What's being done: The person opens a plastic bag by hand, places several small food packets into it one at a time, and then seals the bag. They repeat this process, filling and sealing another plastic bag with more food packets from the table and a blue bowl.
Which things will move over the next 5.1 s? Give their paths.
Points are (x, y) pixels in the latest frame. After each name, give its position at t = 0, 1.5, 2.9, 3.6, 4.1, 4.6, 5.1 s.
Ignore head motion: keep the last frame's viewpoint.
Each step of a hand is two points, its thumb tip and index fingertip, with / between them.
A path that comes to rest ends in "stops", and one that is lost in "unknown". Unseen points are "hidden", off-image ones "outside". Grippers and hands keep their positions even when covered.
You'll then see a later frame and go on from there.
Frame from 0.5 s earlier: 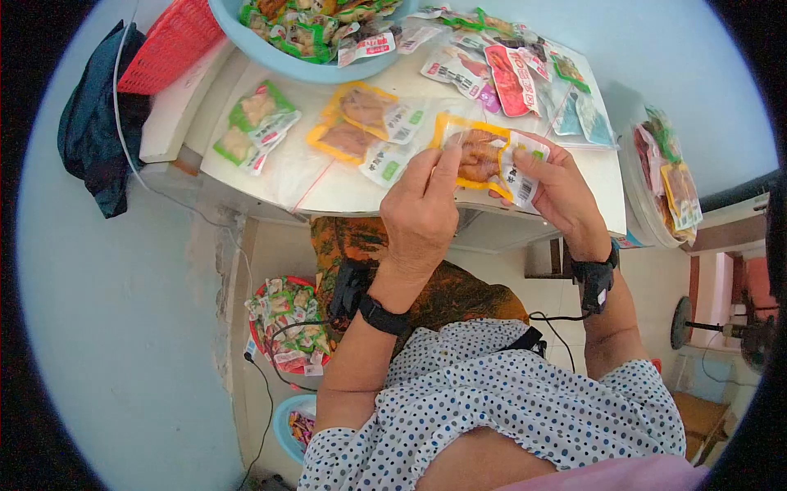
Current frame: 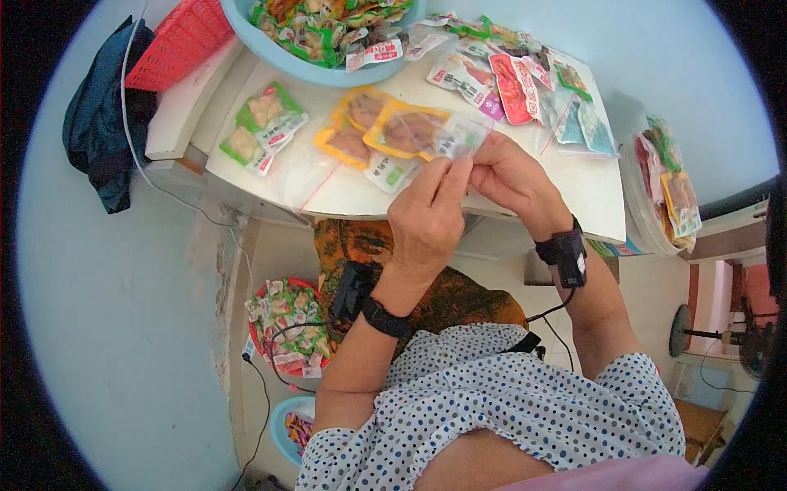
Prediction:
clear zip bag with yellow snack packets: (403, 141) (402, 131) (399, 122) (412, 133) (424, 144) (412, 140) (399, 130)
yellow-edged snack packet: (424, 133) (379, 108) stops
yellow-edged snack packet: hidden outside outside (532, 48) (516, 166) (499, 179) (507, 168)
left hand: (451, 180)/(463, 156) (442, 165)/(444, 145) (438, 157)/(439, 148) (433, 159)/(437, 134) (440, 159)/(448, 146) (446, 158)/(441, 164) (452, 163)/(445, 164)
right hand: (460, 143)/(441, 120) (452, 118)/(443, 127) outside (538, 4)/(528, 8) (487, 114)/(486, 122) (485, 164)/(478, 157) (534, 165)/(525, 154)

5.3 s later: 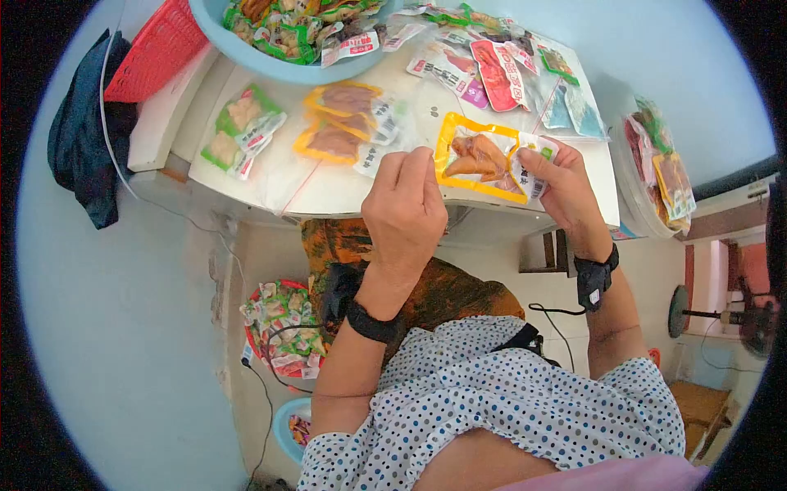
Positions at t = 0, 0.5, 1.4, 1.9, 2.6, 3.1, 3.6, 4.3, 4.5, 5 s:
clear zip bag with yellow snack packets: (369, 129) (368, 133) (371, 136) (367, 137) (387, 140) (384, 147) (382, 243) (428, 368) (434, 366) (442, 367)
yellow-edged snack packet: (492, 160) (465, 153) (334, 145) (324, 142) (345, 141) (342, 148) hidden hidden hidden hidden
left hand: (426, 161)/(427, 150) (430, 171)/(442, 144) (435, 185)/(448, 161) (444, 195)/(452, 167) (466, 223)/(462, 191) (405, 227)/(395, 229) (301, 313)/(299, 309) (359, 418)/(355, 415) (364, 414)/(361, 410) (355, 410)/(348, 407)
right hand: (524, 150)/(514, 139) (501, 147)/(486, 137) (382, 155)/(378, 151) (386, 172)/(376, 169) (460, 109)/(458, 98) (473, 121)/(452, 114) (468, 190)/(468, 175) (459, 323)/(458, 313) (467, 314)/(468, 302) (482, 317)/(475, 312)

